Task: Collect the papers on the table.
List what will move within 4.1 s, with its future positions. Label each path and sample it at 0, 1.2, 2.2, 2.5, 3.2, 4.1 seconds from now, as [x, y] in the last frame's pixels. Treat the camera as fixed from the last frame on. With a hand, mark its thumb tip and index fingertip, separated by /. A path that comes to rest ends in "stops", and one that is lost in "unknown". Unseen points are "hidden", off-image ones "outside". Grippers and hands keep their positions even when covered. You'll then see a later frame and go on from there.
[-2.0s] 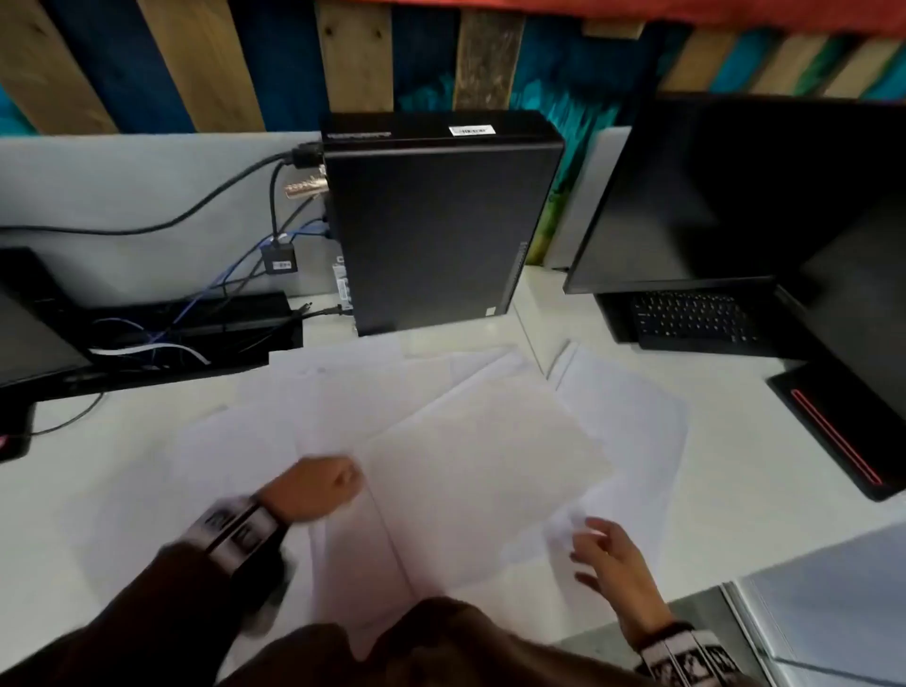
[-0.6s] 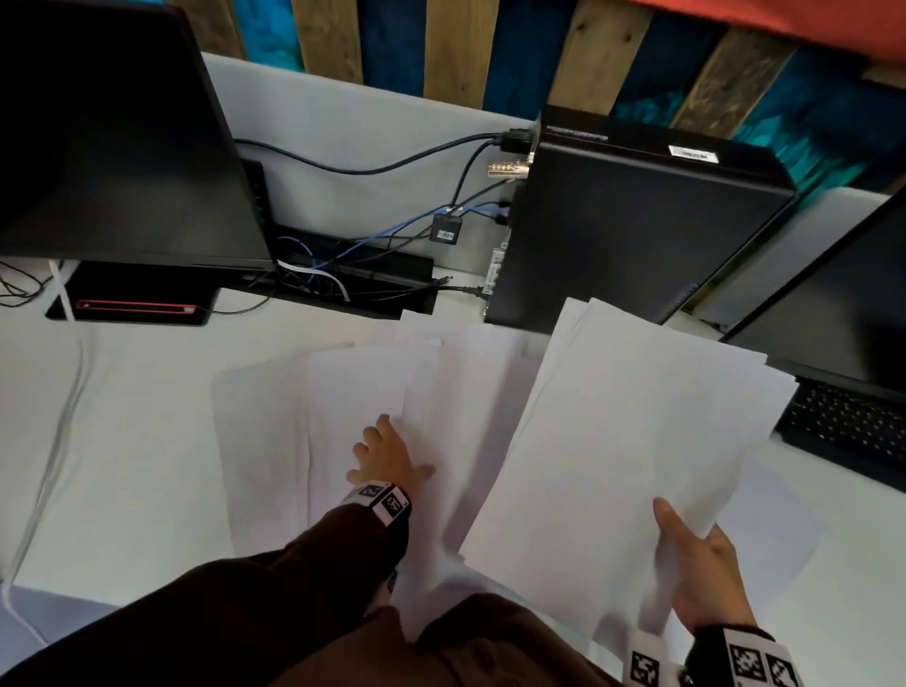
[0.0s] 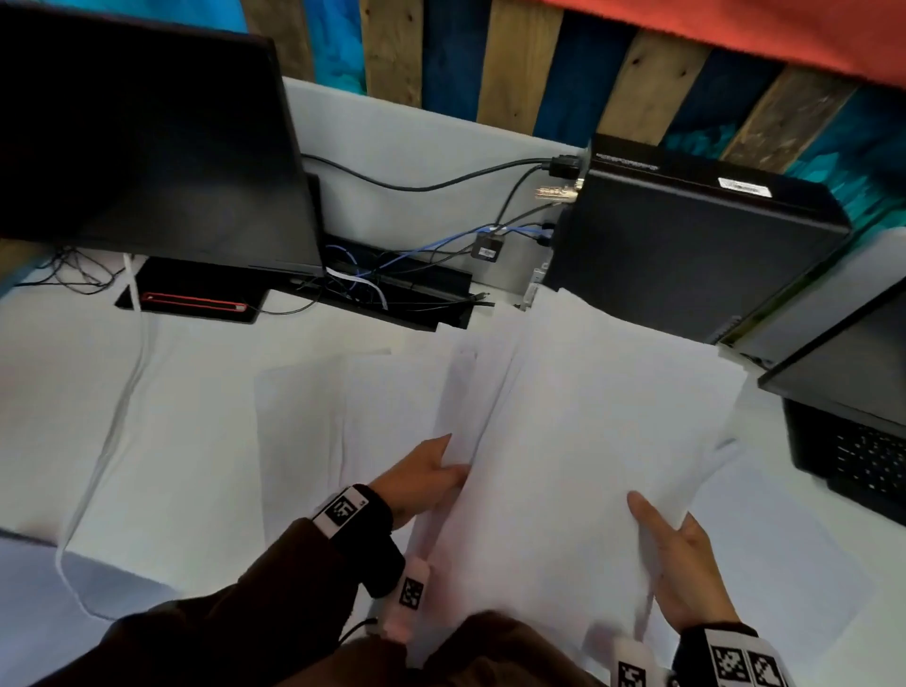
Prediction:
stack of white paper: [587, 475] [581, 457] [211, 509] [159, 488] [243, 478] [664, 508]
white paper sheets: [389, 418] [394, 439] hidden hidden hidden hidden
white paper sheet: [300, 439] [300, 439] [300, 439] [300, 439] [281, 386] hidden
white paper sheets: [496, 348] [496, 348] [496, 348] [496, 348] [496, 348] [465, 427]
left hand: [479, 469]/[488, 454] [382, 452]/[371, 445] [165, 579]/[177, 561] [126, 566]/[135, 557] [174, 531]/[193, 514] [433, 436]/[390, 409]
right hand: [630, 494]/[624, 484] [615, 495]/[608, 477] [296, 480]/[295, 439] [429, 463]/[456, 448] [393, 460]/[383, 443] [652, 600]/[659, 585]

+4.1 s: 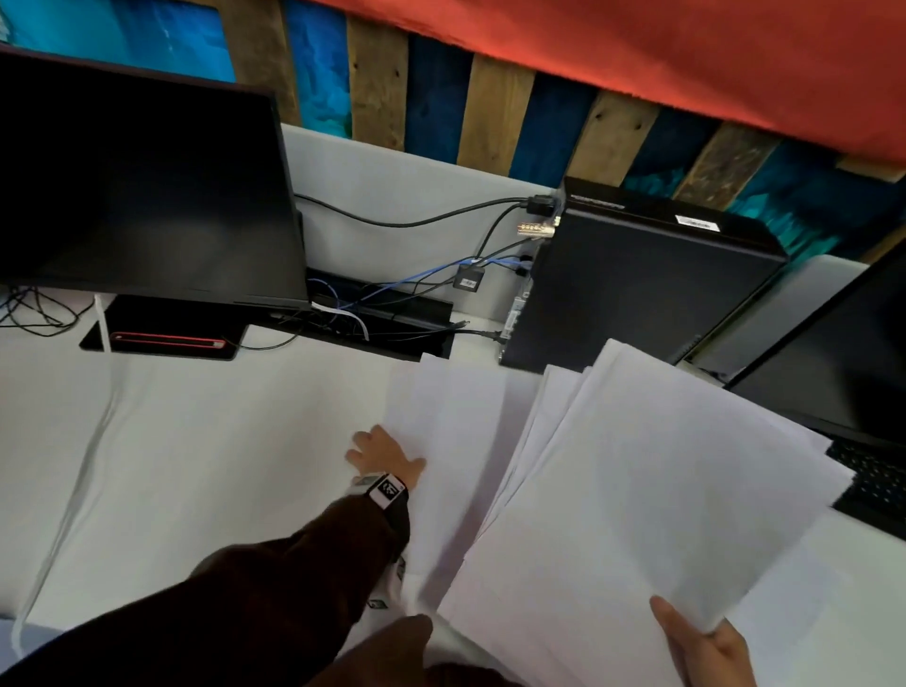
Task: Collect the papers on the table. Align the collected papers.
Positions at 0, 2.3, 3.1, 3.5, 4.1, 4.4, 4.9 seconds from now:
stack of white paper: [651, 517] hidden [705, 575] [753, 596] [825, 629] [624, 520] [577, 422]
white paper sheets: [602, 485] [602, 485] [602, 485] [602, 485] [578, 492] hidden hidden

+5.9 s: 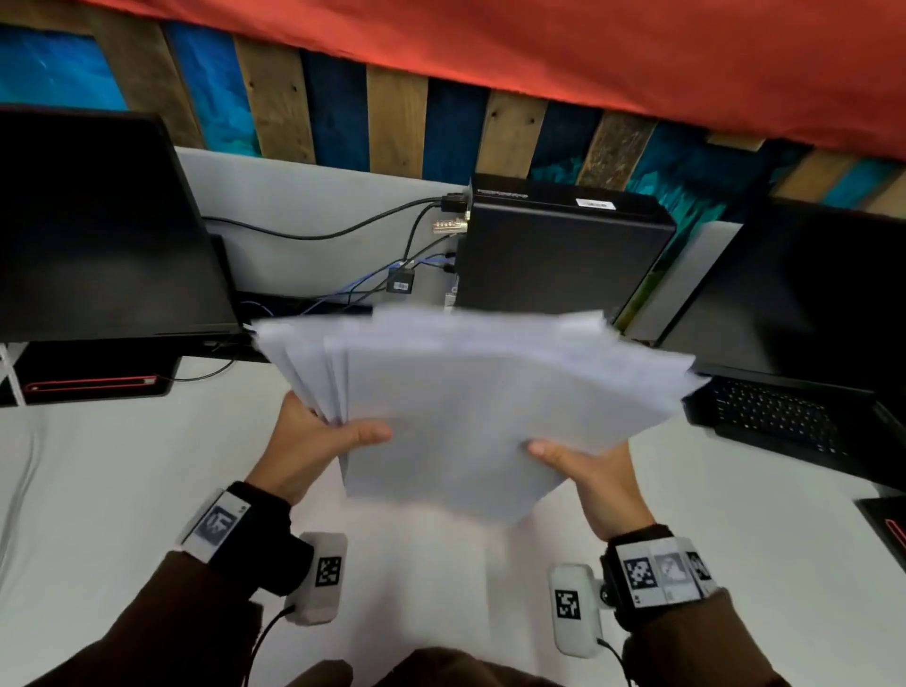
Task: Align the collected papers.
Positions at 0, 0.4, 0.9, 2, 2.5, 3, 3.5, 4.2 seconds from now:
stack of white paper: [467, 411] [479, 390] [459, 435] [416, 389] [455, 378] [453, 389] [443, 450] [469, 453]
left hand: [393, 441]/[386, 381] [414, 394]/[404, 354] [365, 364]/[389, 364] [320, 340]/[330, 340] [338, 423]/[328, 402] [347, 406]/[338, 384] [340, 420]/[344, 413] [470, 458]/[471, 394]
right hand: [526, 450]/[543, 412] [527, 409]/[551, 371] [585, 378]/[548, 396] [545, 473]/[562, 439] [559, 434]/[570, 407] [570, 418]/[586, 386] [554, 439]/[548, 436] [580, 416]/[562, 432]

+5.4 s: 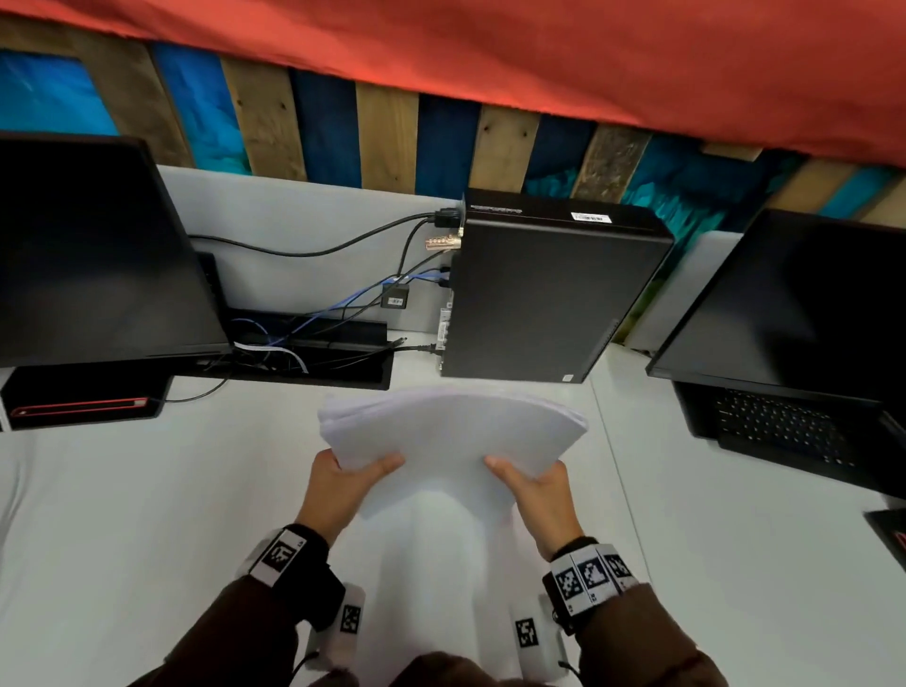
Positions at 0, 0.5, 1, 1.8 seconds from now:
stack of white paper: [450, 442] [446, 427] [446, 430] [292, 479]
left hand: [407, 459]/[397, 444] [349, 342]/[387, 355] [390, 407]/[376, 378] [217, 475]/[213, 461]
right hand: [490, 460]/[495, 445] [562, 367]/[526, 395] [506, 418]/[512, 407] [351, 469]/[351, 469]

